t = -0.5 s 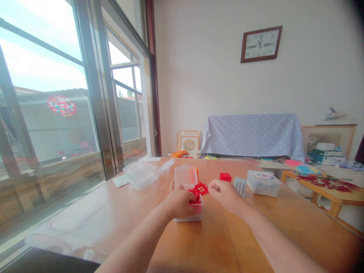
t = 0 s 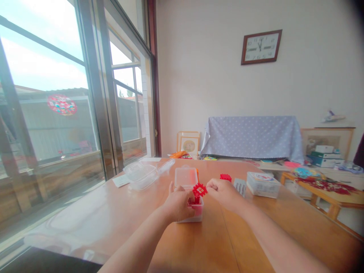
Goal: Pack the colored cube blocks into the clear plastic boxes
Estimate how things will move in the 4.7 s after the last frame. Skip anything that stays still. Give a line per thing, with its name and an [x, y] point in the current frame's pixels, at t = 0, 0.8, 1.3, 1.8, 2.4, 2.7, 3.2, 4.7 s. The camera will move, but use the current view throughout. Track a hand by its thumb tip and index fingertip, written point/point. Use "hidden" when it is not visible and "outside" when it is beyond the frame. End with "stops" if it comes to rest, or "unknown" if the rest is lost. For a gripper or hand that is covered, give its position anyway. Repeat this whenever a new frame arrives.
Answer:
flat red interlocking block piece: [200, 190] [193, 196] [191, 197] [189, 197] hidden hidden hidden hidden
left hand: [194, 211]/[194, 205] [173, 197]/[177, 197] [175, 203]/[179, 199] [178, 207]/[181, 203] [179, 213]/[182, 203] [179, 213]/[182, 204] [178, 213]/[182, 206] [181, 209]/[178, 190]
right hand: [210, 190]/[208, 192] [203, 196]/[203, 199] [201, 198]/[202, 203] [198, 199]/[199, 205] [190, 202]/[193, 209] [190, 201]/[194, 209] [190, 200]/[194, 208] [200, 186]/[196, 186]

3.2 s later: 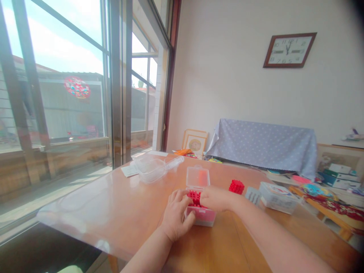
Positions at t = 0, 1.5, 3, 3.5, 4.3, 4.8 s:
left hand: [192, 214]/[197, 207] [194, 210]/[191, 189] [194, 211]/[193, 190] [196, 214]/[195, 193] stops
right hand: [204, 202]/[208, 211] [215, 189]/[209, 188] [210, 203]/[206, 194] [208, 214]/[204, 199] [209, 213]/[204, 199] [209, 212]/[203, 199]

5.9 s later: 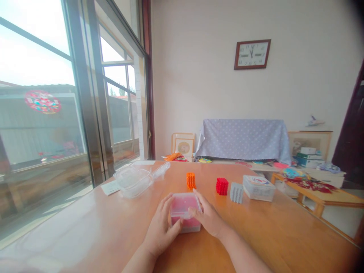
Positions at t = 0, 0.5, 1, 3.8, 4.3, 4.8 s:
clear hinged box of red blocks: [185, 212] [185, 213] [184, 207] [263, 171] [257, 171] [260, 170]
left hand: [179, 220]/[176, 199] [168, 209]/[167, 197] [160, 203]/[162, 199] unknown
right hand: [191, 210]/[194, 190] [187, 210]/[189, 194] [168, 218]/[173, 201] [257, 173]/[270, 165] [250, 171]/[265, 163] [248, 173]/[251, 168]

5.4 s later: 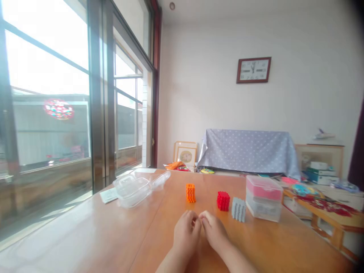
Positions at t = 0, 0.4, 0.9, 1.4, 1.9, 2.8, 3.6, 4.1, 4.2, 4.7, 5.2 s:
clear plastic tub: [133, 190] [133, 190] [131, 189] [132, 188] [134, 183] [191, 225] [190, 230] [192, 231] [191, 231] stops
clear plastic lid: [132, 184] [132, 184] [129, 183] [130, 182] [132, 178] [184, 213] [181, 213] [150, 204] [151, 204] [158, 203] [158, 203]
left hand: [197, 220]/[198, 225] [179, 203]/[178, 203] [139, 194]/[139, 189] [134, 196]/[137, 195] [137, 188]/[140, 186] [190, 241]/[191, 234] [172, 201]/[169, 197] [147, 202]/[141, 204] [148, 203]/[141, 203] [163, 201]/[162, 199] [175, 208]/[176, 210]
right hand: [204, 219]/[199, 221] [201, 221]/[197, 221] [198, 222]/[197, 226] [198, 222]/[197, 227] [197, 222]/[198, 229] [205, 206]/[206, 217] [203, 210]/[202, 217] [203, 211]/[202, 218] [203, 211]/[202, 218] [206, 210]/[209, 220] [207, 211]/[209, 221]

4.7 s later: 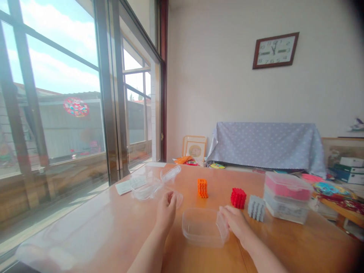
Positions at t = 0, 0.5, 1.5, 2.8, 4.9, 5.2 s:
clear plastic tub: [205, 227] [205, 229] [203, 227] [208, 224] [223, 223] [224, 223]
clear plastic lid: [170, 198] [170, 198] [170, 198] [170, 198] [162, 198] [162, 198]
left hand: [176, 196]/[174, 194] [189, 203]/[189, 205] [186, 199]/[186, 205] [192, 204]/[192, 212] [179, 203]/[174, 198] [194, 201]/[187, 184]
right hand: [221, 207]/[224, 218] [222, 208]/[224, 218] [218, 214]/[220, 219] [222, 210]/[224, 217] [240, 213]/[238, 217] [241, 212]/[241, 218]

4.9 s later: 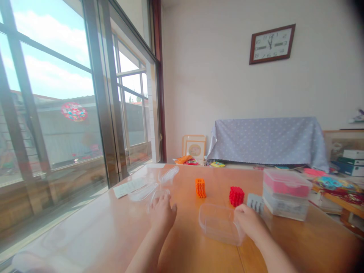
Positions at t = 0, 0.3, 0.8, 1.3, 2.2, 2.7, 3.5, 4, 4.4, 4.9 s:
clear plastic tub: [221, 224] [222, 223] [223, 222] [222, 222] [223, 223] [220, 224] [215, 226] stops
orange cube block: [200, 188] [200, 188] [201, 187] [201, 187] [191, 203] [185, 217] stops
left hand: [175, 204]/[171, 200] [191, 202]/[184, 185] [200, 200]/[193, 182] [202, 197]/[194, 180] [190, 216]/[186, 190] [183, 234]/[181, 199] [180, 236]/[180, 202] [181, 237]/[180, 202] [182, 235]/[178, 199] [178, 214]/[178, 195]

